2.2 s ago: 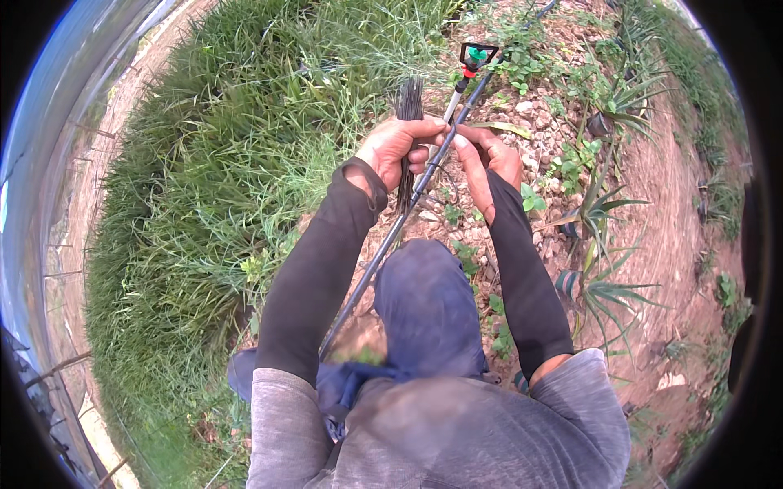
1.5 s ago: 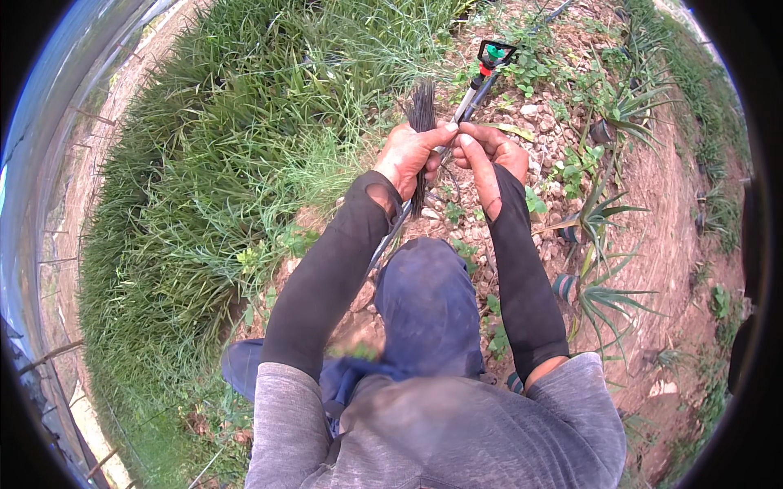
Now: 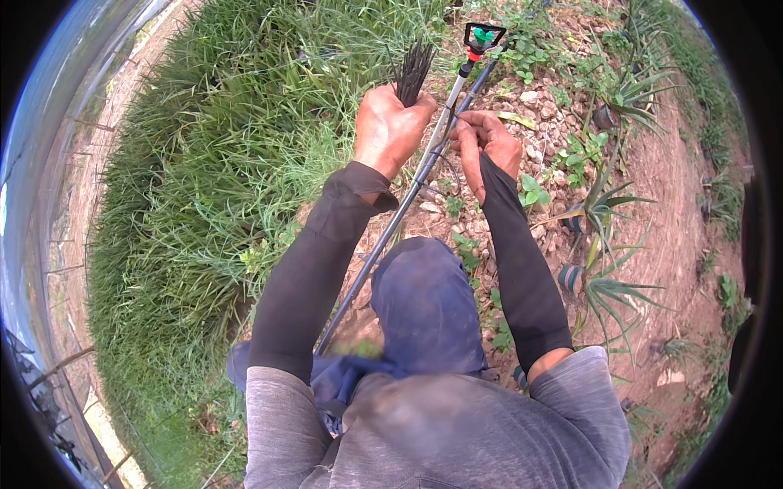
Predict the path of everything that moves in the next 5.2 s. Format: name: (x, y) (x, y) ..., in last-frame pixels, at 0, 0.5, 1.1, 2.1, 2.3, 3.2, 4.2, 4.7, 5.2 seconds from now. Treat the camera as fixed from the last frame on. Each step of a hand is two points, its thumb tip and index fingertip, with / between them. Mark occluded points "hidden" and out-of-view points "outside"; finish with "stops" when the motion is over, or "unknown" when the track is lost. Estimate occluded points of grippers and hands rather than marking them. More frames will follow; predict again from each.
bundle of black wire ties: (407, 95) (416, 105) (418, 150) (415, 108) (418, 114) (419, 108) (434, 105) (432, 102) (415, 105)
green and red sprinkler on a stake: (471, 61) (482, 60) (475, 54) (481, 66) (489, 67) (468, 58) (469, 56) (468, 57) (460, 59)
left hand: (425, 103)/(420, 114) (448, 103)/(448, 108) (431, 111)/(444, 113) (447, 97)/(445, 99) (450, 98)/(448, 102) (447, 108)/(443, 103) (446, 106)/(437, 101) (444, 108)/(436, 97) (445, 107)/(442, 101)
right hand: (464, 126)/(462, 119) (443, 120)/(443, 118) (460, 110)/(463, 98) (464, 98)/(448, 84) (468, 103)/(452, 85) (460, 103)/(456, 92) (464, 102)/(464, 89) (465, 96)/(462, 83) (459, 100)/(453, 91)

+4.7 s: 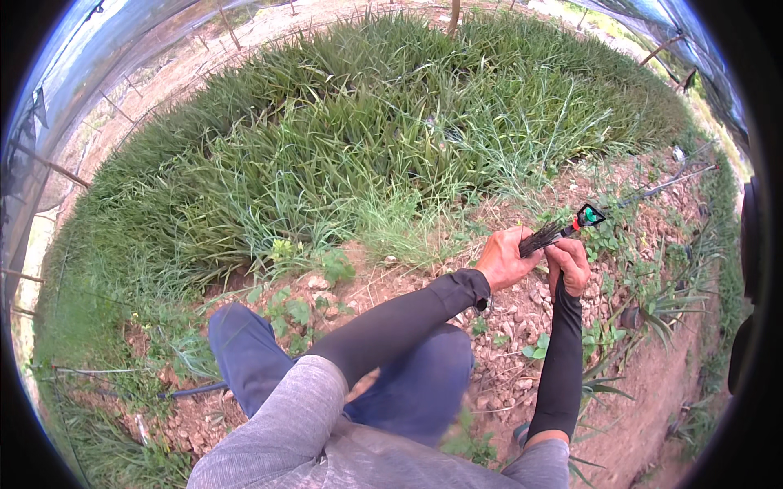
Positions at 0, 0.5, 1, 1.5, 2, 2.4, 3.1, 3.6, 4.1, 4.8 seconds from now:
bundle of black wire ties: (531, 244) (519, 239) (512, 238) (514, 235) (512, 237) (511, 237) (513, 237) (511, 236) (513, 235) (518, 239)
left hand: (536, 253)/(535, 242) (537, 253)/(537, 247) (534, 259)/(533, 250) (531, 258)/(530, 248) (533, 261)/(529, 248) (531, 260)/(528, 250) (534, 260)/(531, 251) (532, 259)/(529, 250) (533, 259)/(529, 252) (532, 264)/(529, 258)
right hand: (552, 253)/(556, 242) (548, 254)/(551, 246) (544, 259)/(543, 257) (553, 253)/(551, 249) (545, 260)/(551, 252) (547, 260)/(552, 254) (548, 253)/(541, 265) (539, 260)/(547, 251) (542, 259)/(547, 250) (547, 257)/(543, 259)

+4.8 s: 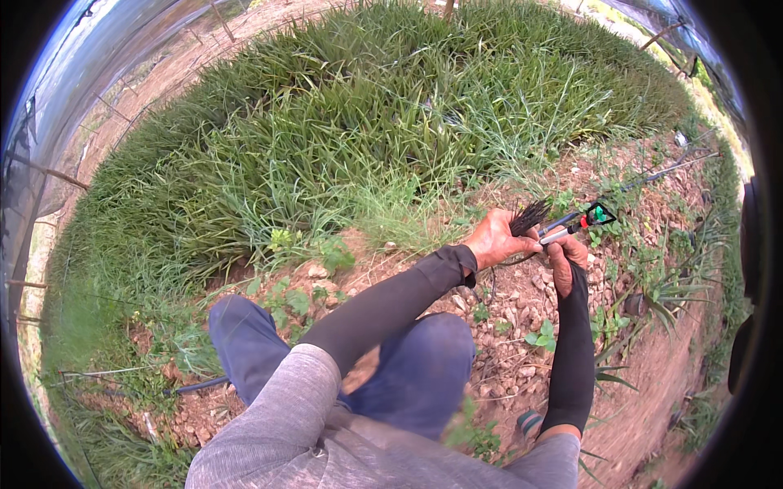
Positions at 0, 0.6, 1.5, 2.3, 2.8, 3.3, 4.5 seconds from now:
bundle of black wire ties: (520, 225) (529, 222) (525, 231) (368, 228) (277, 244) (281, 258) (120, 460)
green and red sprinkler on a stake: (580, 224) (581, 220) (586, 228) (591, 217) (596, 213) (531, 244) hidden
left hand: (534, 251)/(531, 245) (541, 247)/(540, 235) (542, 251)/(539, 241) (388, 238)/(387, 234) (283, 228)/(296, 225) (282, 236)/(297, 243) (129, 483)/outside
right hand: (550, 244)/(546, 246) (560, 238)/(556, 234) (556, 233)/(566, 237) (569, 224)/(574, 220) (574, 220)/(589, 210) (454, 323)/(458, 308) (97, 449)/(122, 457)

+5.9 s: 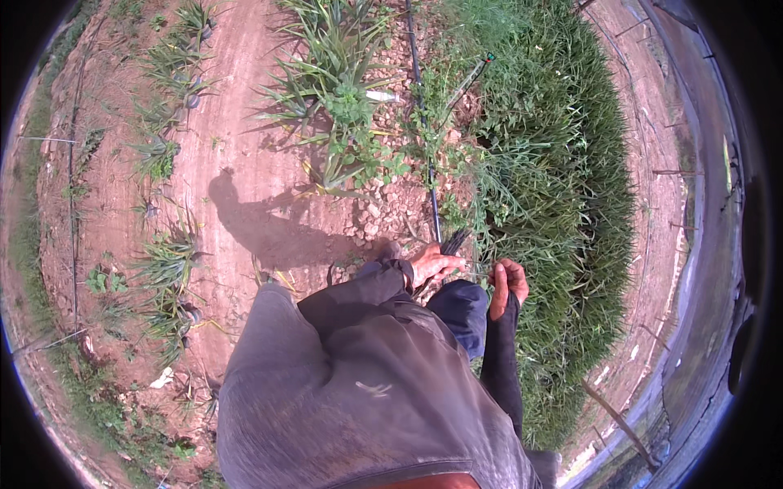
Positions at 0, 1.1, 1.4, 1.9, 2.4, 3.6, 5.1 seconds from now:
bundle of black wire ties: (443, 256) (442, 72) (438, 50) (470, 61) (474, 70) (458, 71) (460, 67)
left hand: (464, 260)/(461, 269) (459, 76)/(461, 81) (450, 56)/(447, 62) (470, 64)/(467, 65) (469, 68)/(469, 68) (469, 75)/(467, 79) (472, 71)/(469, 70)
right hand: (501, 265)/(503, 262) (501, 143)/(502, 138) (498, 118)/(500, 118) (474, 86)/(479, 87) (467, 80)/(470, 82) (466, 78)/(472, 81) (471, 85)/(473, 83)

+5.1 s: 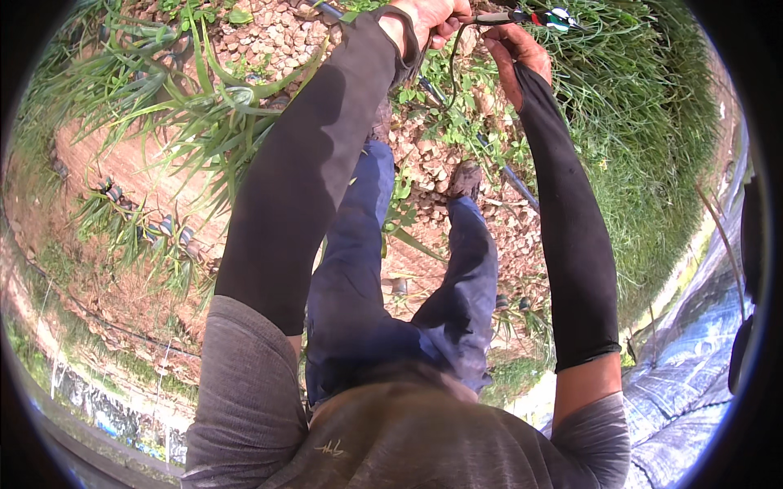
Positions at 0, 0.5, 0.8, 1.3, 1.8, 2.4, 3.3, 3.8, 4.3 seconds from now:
bundle of black wire ties: (431, 18) (432, 25) (455, 14) (440, 67) (463, 69) (455, 72) (444, 13) (450, 20) (450, 12)
green and red sprinkler on a stake: (531, 18) (529, 20) (537, 34) (543, 31) (543, 28) (540, 26) (531, 17) (547, 22) (530, 32)
left hand: (468, 7)/(462, 17) (467, 9)/(460, 16) (480, 20)/(476, 34) (464, 42)/(474, 54) (472, 30)/(468, 41) (468, 32)/(471, 43) (479, 1)/(475, 12) (484, 14)/(485, 19) (487, 19)/(478, 26)
right hand: (489, 43)/(488, 31) (494, 37)/(495, 28) (465, 39)/(481, 22) (489, 39)/(485, 44) (486, 41)/(490, 39) (492, 41)/(487, 37) (497, 28)/(492, 19) (508, 31)/(501, 20) (492, 31)/(490, 26)

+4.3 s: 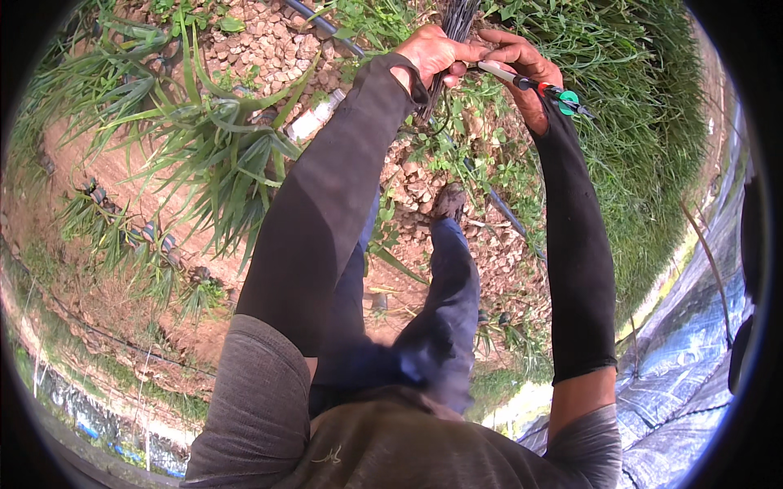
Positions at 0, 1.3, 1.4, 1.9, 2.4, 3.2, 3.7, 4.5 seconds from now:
bundle of black wire ties: (450, 43) (447, 52) (446, 51) (431, 53) (422, 60) (412, 55) (426, 63) (416, 58)
green and red sprinkler on a stake: (538, 88) (517, 85) (517, 89) (462, 79) (444, 94) (429, 97) (456, 117) (449, 118)
left hand: (488, 53)/(477, 60) (475, 77)/(464, 56) (475, 75)/(463, 56) (465, 74)/(458, 56) (449, 83)/(445, 62) (445, 79)/(445, 62) (457, 84)/(456, 67) (447, 80)/(446, 66)
right hand: (491, 68)/(491, 62) (495, 76)/(477, 59) (488, 77)/(475, 57) (471, 57)/(476, 56) (458, 57)/(467, 74) (474, 79)/(478, 68) (473, 74)/(476, 89) (476, 77)/(474, 72)

